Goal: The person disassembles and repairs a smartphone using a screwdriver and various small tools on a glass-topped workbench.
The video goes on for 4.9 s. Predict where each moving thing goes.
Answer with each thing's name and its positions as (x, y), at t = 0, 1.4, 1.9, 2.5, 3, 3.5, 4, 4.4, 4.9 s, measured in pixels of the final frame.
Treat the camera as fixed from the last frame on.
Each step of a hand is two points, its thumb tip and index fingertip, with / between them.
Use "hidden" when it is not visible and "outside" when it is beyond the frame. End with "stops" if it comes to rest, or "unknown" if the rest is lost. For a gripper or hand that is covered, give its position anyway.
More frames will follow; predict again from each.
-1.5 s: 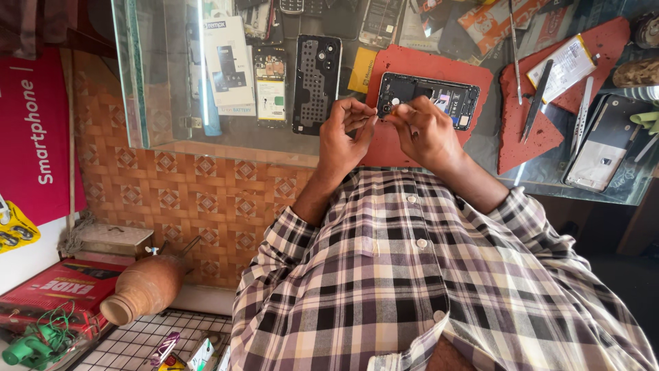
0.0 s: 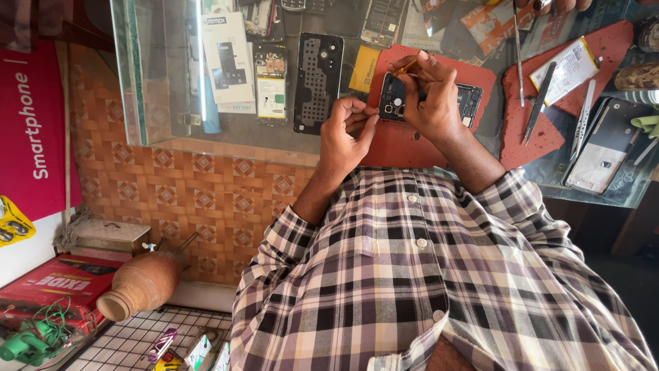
orange precision screwdriver: (406, 67) (392, 73) (399, 76) (440, 118) (427, 116) (432, 86) (429, 80) (441, 78) (445, 89)
left hand: (374, 118)/(363, 105) (373, 116)/(360, 104) (374, 118)/(359, 105) (406, 126)/(384, 102) (410, 115)/(388, 94) (399, 105)/(404, 70) (399, 104)/(401, 67) (407, 100)/(409, 84) (418, 104)/(406, 97)
right hand: (407, 74)/(421, 54) (387, 88)/(406, 67) (387, 81)/(405, 64) (423, 126)/(465, 118) (426, 120)/(444, 112) (430, 91)/(447, 74) (423, 85)/(440, 71) (430, 87)/(459, 69) (433, 98)/(468, 82)

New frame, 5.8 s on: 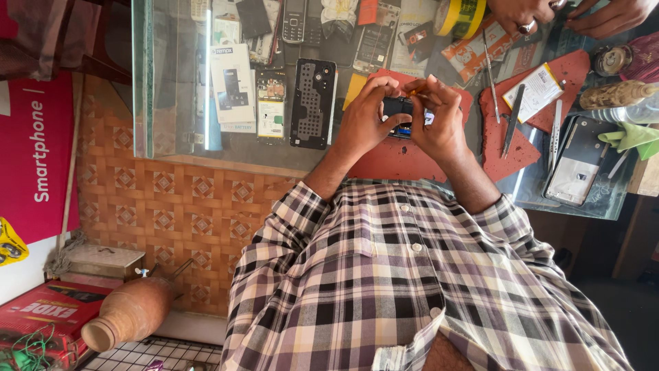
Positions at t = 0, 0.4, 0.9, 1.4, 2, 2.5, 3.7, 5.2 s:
orange precision screwdriver: (418, 90) (415, 89) (410, 92) (412, 87) (410, 87) (406, 87) (418, 113) (403, 107)
left hand: (409, 117)/(395, 95) (399, 115)/(393, 93) (397, 116)/(391, 96) (321, 91)/(321, 80) (310, 91)/(309, 88) (308, 92)/(302, 88) (387, 127)/(376, 109) (387, 121)/(385, 98)
right hand: (414, 97)/(431, 76) (412, 97)/(428, 74) (403, 97)/(419, 82) (406, 89)/(420, 74) (396, 89)/(418, 69) (397, 88)/(411, 67) (405, 122)/(438, 107) (407, 113)/(415, 95)

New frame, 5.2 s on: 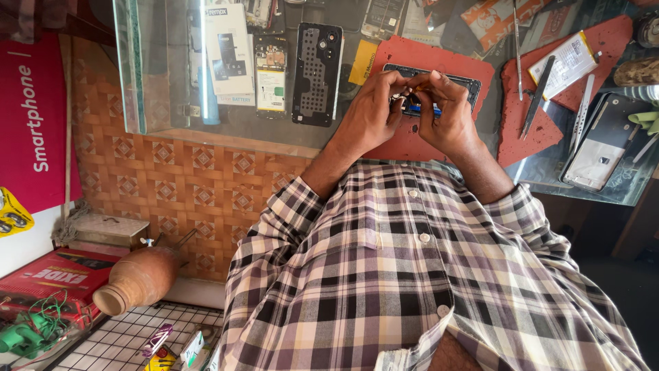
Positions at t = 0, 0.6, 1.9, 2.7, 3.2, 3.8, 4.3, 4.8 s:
orange precision screwdriver: (419, 87) (412, 82) (418, 86) (420, 96) (393, 80) (388, 79) (389, 76) (386, 83)
left hand: (400, 100)/(399, 75) (305, 67)/(304, 60) (375, 91)/(357, 76) (389, 105)/(371, 88) (372, 97)/(366, 72) (339, 83)/(337, 65) (308, 78)/(308, 71) (303, 74)/(299, 73)
right hand: (422, 93)/(434, 73) (414, 89)/(423, 74) (416, 92)/(425, 72) (406, 102)/(442, 91) (398, 85)/(401, 67) (386, 83)/(395, 65) (386, 81)/(391, 60) (385, 90)/(389, 72)

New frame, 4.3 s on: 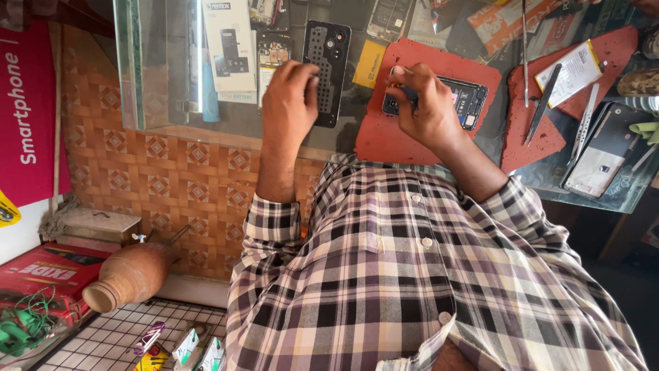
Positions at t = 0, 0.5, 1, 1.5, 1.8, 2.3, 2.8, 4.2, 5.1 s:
orange precision screwdriver: (395, 81) (392, 88) (389, 93) (397, 87) (390, 99) (438, 98) (476, 115) (399, 93) (397, 96)
left hand: (313, 80)/(313, 72) (307, 75)/(303, 74) (306, 72)/(300, 69) (304, 67)/(300, 68) (304, 67)/(298, 67) (337, 87)/(331, 81) (423, 118)/(405, 96) (372, 115)/(372, 82) (310, 65)/(310, 49)
right hand: (392, 86)/(399, 66) (390, 95)/(396, 77) (389, 100)/(394, 82) (400, 90)/(406, 74) (397, 100)/(390, 87) (421, 104)/(474, 95) (455, 123)/(516, 116) (403, 98)/(412, 82) (384, 107)/(405, 84)

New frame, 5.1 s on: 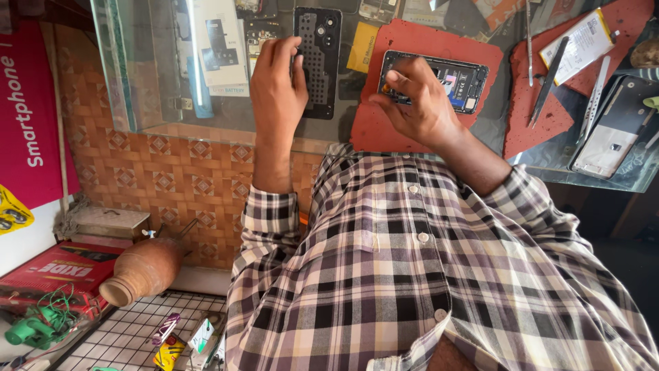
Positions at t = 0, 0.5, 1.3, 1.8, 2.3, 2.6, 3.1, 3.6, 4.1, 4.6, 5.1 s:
orange precision screwdriver: (389, 87) (390, 93) (452, 81) (461, 103) (450, 116) (451, 120) (422, 130) (439, 121) (469, 114) (479, 132) (466, 137)
left hand: (297, 58)/(296, 41) (292, 46)/(288, 48) (391, 99)/(378, 79) (411, 112)/(390, 89) (414, 115)/(397, 95) (415, 117)/(397, 95) (397, 127)/(378, 109) (415, 117)/(398, 95) (408, 122)/(388, 105) (413, 138)/(389, 122) (414, 135)/(389, 121)
right hand: (377, 98)/(395, 75) (377, 94)/(389, 76) (430, 86)/(478, 70) (439, 110)/(499, 98) (429, 122)/(480, 110) (427, 122)/(477, 117) (408, 133)/(433, 127) (430, 125)/(458, 120) (450, 120)/(513, 104) (453, 132)/(520, 130) (443, 136)/(499, 134)

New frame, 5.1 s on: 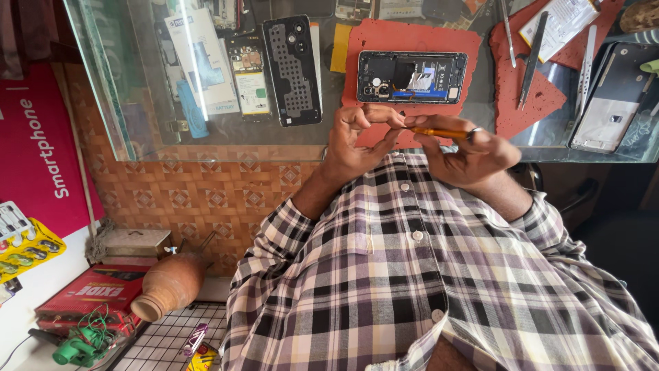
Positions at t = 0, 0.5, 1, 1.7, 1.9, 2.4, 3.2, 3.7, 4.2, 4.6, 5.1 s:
orange precision screwdriver: (443, 133) (485, 76) (494, 67) (491, 65) (490, 64) (502, 56) (511, 66) (508, 70) (484, 79) (497, 64) (492, 61)
left hand: (398, 133)/(368, 123) (459, 82)/(451, 47) (442, 77)/(464, 49) (446, 82)/(463, 48) (447, 82)/(463, 48) (450, 77)/(460, 49) (464, 84)/(460, 70) (465, 81)/(456, 76) (463, 81)/(459, 73) (467, 105)/(455, 60) (461, 115)/(450, 57)
right hand: (423, 133)/(472, 128) (479, 79)/(513, 76) (486, 72)/(524, 62) (483, 68)/(520, 58) (481, 69)/(518, 58) (486, 65)/(534, 48) (495, 71)/(554, 59) (492, 75)/(551, 64) (476, 82)/(507, 79) (487, 72)/(524, 59) (484, 69)/(519, 54)

